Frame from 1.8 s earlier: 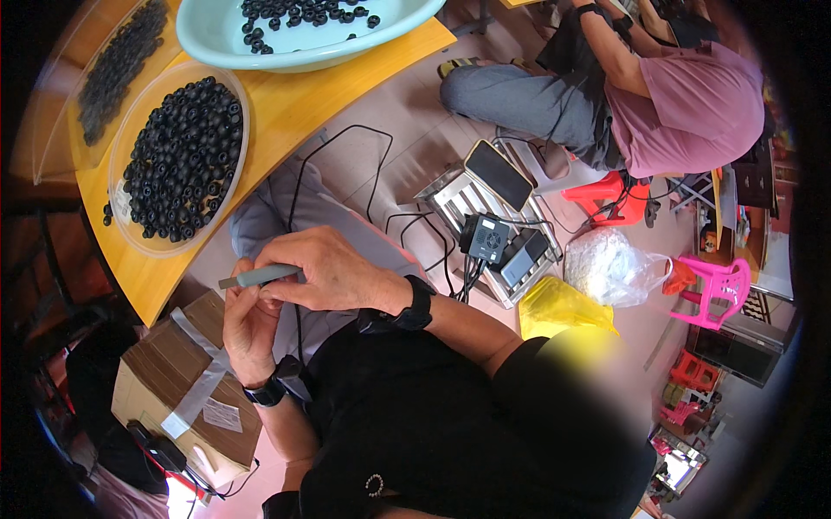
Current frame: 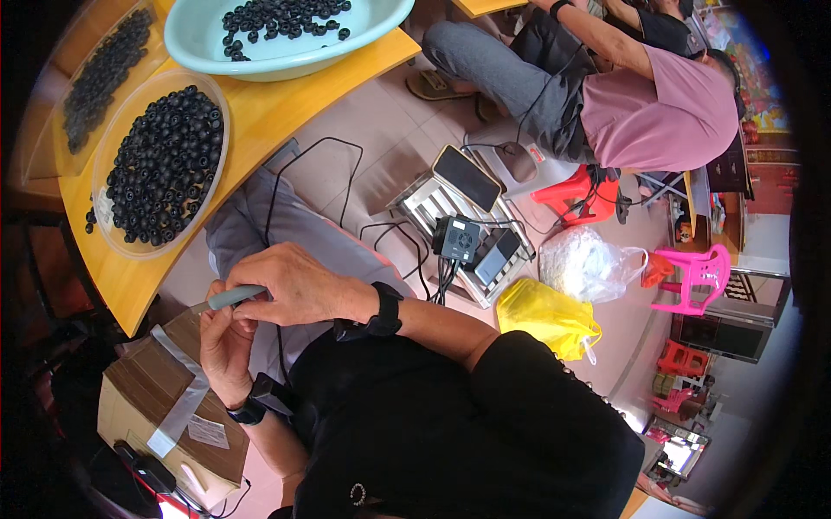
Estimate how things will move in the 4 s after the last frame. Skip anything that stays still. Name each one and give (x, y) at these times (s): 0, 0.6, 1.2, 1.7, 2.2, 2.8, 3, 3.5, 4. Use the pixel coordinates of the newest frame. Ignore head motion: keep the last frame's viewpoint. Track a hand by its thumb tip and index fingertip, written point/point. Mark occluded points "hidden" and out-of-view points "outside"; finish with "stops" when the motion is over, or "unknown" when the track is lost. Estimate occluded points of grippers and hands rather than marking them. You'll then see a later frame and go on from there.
light blue craft knife: (232, 297) (233, 296) (301, 215) outside (313, 66) (311, 109) (310, 115) (319, 123) (329, 125)
left hand: (222, 307)/(222, 286) (226, 313)/(225, 281) (225, 307)/(227, 296) (217, 311)/(221, 302) (144, 232)/(131, 209) (177, 209)/(165, 189) (178, 211)/(169, 193) (182, 213)/(175, 191) (176, 221)/(171, 199)
right hand: (243, 312)/(240, 295) (243, 312)/(238, 294) (293, 240)/(287, 213) (327, 17)/outside (315, 84)/(314, 57) (316, 125)/(315, 111) (316, 129)/(313, 118) (326, 134)/(322, 126) (336, 133)/(327, 125)

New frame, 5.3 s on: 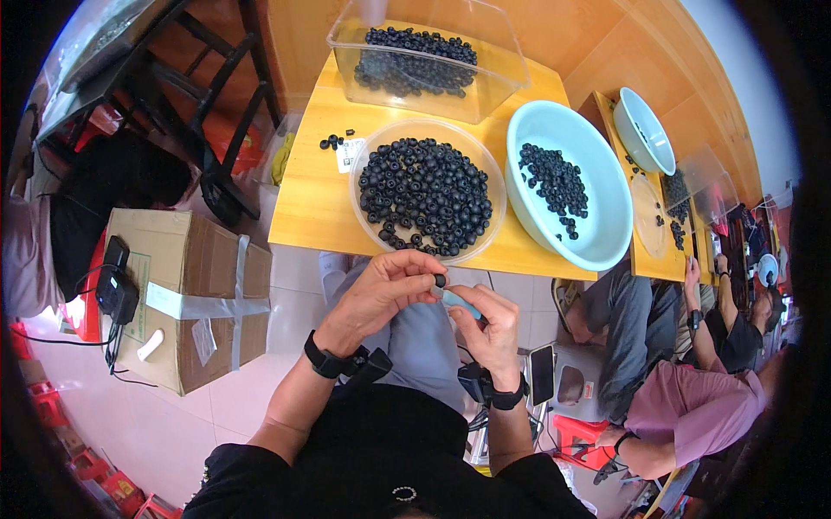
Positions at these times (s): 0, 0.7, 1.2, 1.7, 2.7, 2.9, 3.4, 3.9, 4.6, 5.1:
light blue craft knife: (456, 301) (460, 303) (492, 293) (458, 307) (586, 229) (544, 275) (513, 296) (483, 293) stops
small black bead: (439, 280) (440, 289) (439, 296) (437, 312) hidden hidden hidden hidden hidden hidden
left hand: (430, 280)/(438, 268) (429, 286)/(431, 278) (431, 296)/(435, 288) (432, 309)/(428, 293) (418, 297)/(423, 282) (403, 263)/(405, 251) (429, 232)/(437, 215) (422, 230)/(428, 215) (426, 233)/(427, 217) (422, 227)/(424, 217)
right hand: (457, 309)/(453, 295) (454, 308)/(456, 292) (485, 298)/(486, 286) (430, 323)/(437, 303) (569, 231)/(588, 211) (531, 270)/(539, 259) (499, 291)/(501, 283) (473, 294)/(476, 283) (472, 298)/(474, 290) (471, 299)/(474, 290)

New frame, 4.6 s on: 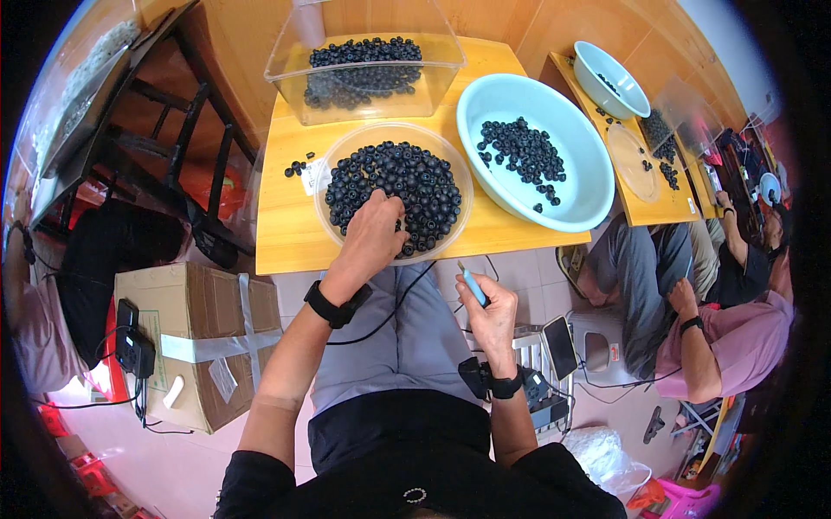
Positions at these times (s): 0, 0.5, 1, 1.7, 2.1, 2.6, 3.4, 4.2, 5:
light blue craft knife: (473, 285) (473, 283) (471, 282) (441, 291) (441, 291) (442, 289) (456, 292) (530, 234) (484, 285)
small black bead: hidden hidden (406, 260) (412, 276) (414, 279) (412, 281) (430, 311) hidden hidden
left hand: (403, 233)/(399, 217) (397, 229)/(397, 218) (404, 270)/(406, 246) (403, 282)/(409, 264) (405, 282)/(407, 269) (403, 286)/(405, 277) (421, 312)/(421, 295) (386, 233)/(387, 222) (414, 227)/(414, 213)
right hand: (461, 287)/(463, 278) (461, 288)/(463, 278) (464, 290)/(458, 279) (435, 300)/(437, 281) (434, 301)/(437, 281) (436, 293)/(438, 277) (428, 318)/(426, 298) (515, 233)/(520, 218) (472, 288)/(473, 276)

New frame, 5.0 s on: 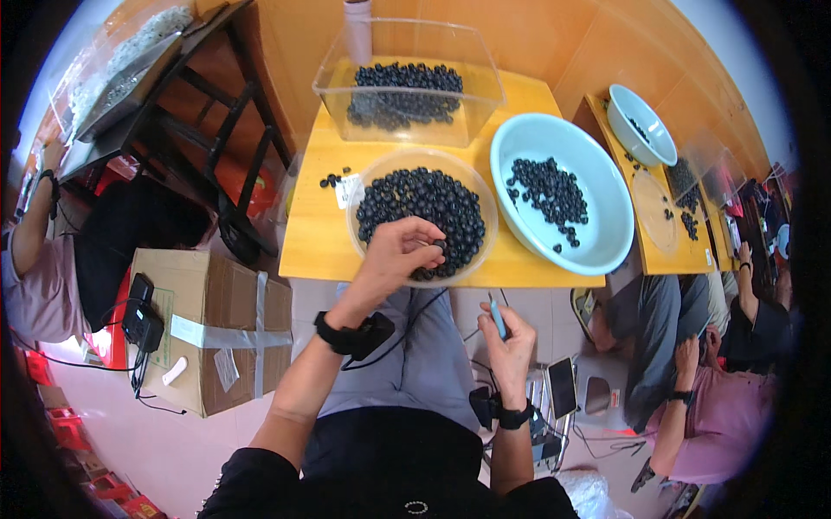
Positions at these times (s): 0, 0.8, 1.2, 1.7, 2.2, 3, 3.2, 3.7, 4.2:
light blue craft knife: (497, 318) (452, 319) (452, 318) (487, 290) (461, 322) (544, 276) (596, 239) (487, 251) (493, 262)
small black bead: (439, 245) (429, 298) (428, 300) (430, 337) (435, 318) (519, 264) hidden hidden hidden
left hand: (438, 253)/(440, 240) (418, 301)/(423, 288) (417, 299)/(423, 289) (421, 334)/(429, 325) (424, 317)/(426, 307) (427, 312)/(430, 307) (403, 298)/(408, 299) (381, 255)/(362, 227) (366, 273)/(335, 230)
right hand: (485, 319)/(488, 308) (446, 324)/(447, 311) (447, 324)/(449, 310) (482, 303)/(484, 292) (436, 328)/(442, 310) (515, 275)/(526, 257) (576, 232)/(589, 214) (471, 256)/(477, 244) (473, 271)/(485, 241)

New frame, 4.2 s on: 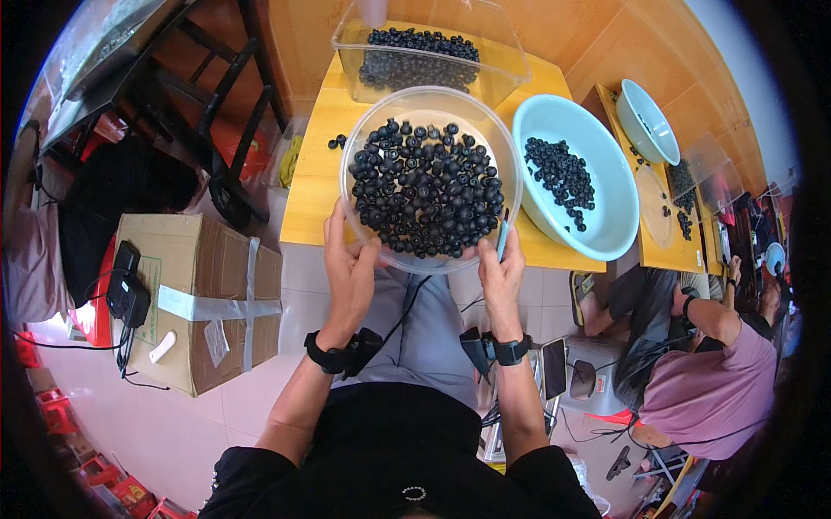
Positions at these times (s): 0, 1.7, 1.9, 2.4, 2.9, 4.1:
light blue craft knife: (503, 237) (516, 265) (497, 285) (464, 297) (464, 299) (464, 305)
small black bead: hidden (435, 240) (446, 271) (445, 280) (445, 284) (444, 290)
left hand: (375, 242)/(343, 195) (430, 241)/(432, 227) (437, 271)/(440, 260) (434, 280)/(440, 269) (433, 283)/(438, 272) (434, 288)/(436, 278)
right hand: (483, 245)/(495, 215) (501, 264)/(509, 244) (487, 294)/(485, 269) (458, 306)/(460, 288) (459, 305)/(461, 287) (461, 313)/(462, 296)

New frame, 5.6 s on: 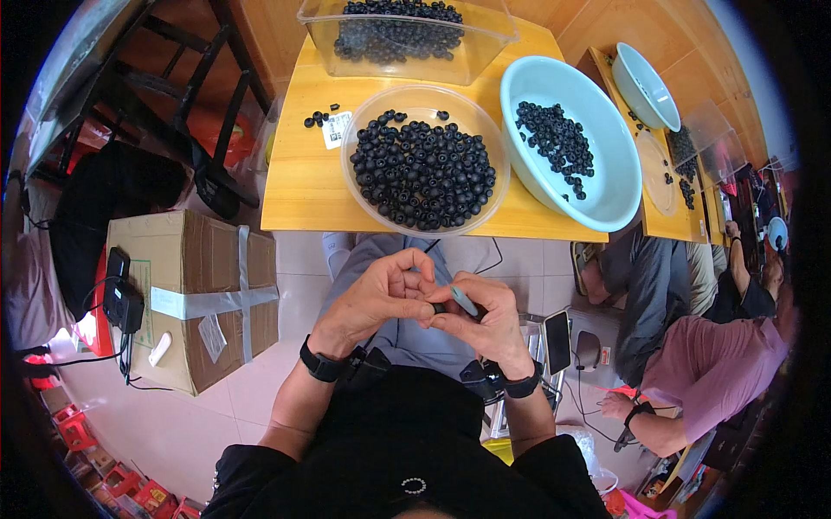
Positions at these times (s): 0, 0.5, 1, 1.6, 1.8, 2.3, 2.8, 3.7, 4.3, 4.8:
light blue craft knife: (462, 300) (469, 297) (583, 212) (504, 262) (494, 267) (450, 276) (452, 276) (456, 289) (469, 281) (471, 293)
small black bead: hidden hidden hidden hidden (421, 207) (429, 257) (430, 262) (433, 272) (436, 287) (449, 290)
left hand: (431, 313)/(427, 277) (437, 305)/(435, 285) (392, 189)/(395, 176) (402, 198)/(409, 185) (415, 211)/(418, 197) (417, 256)/(423, 243) (417, 260)/(424, 250) (419, 269)/(426, 258) (423, 286)/(431, 276) (447, 286)/(445, 269)
right hand: (431, 321)/(431, 298) (440, 315)/(440, 297) (563, 209)/(572, 189) (489, 261)/(488, 255) (481, 266)/(482, 256) (444, 285)/(446, 264) (447, 283)/(450, 265) (450, 296)/(452, 277) (456, 291)/(458, 268) (459, 301)/(459, 276)

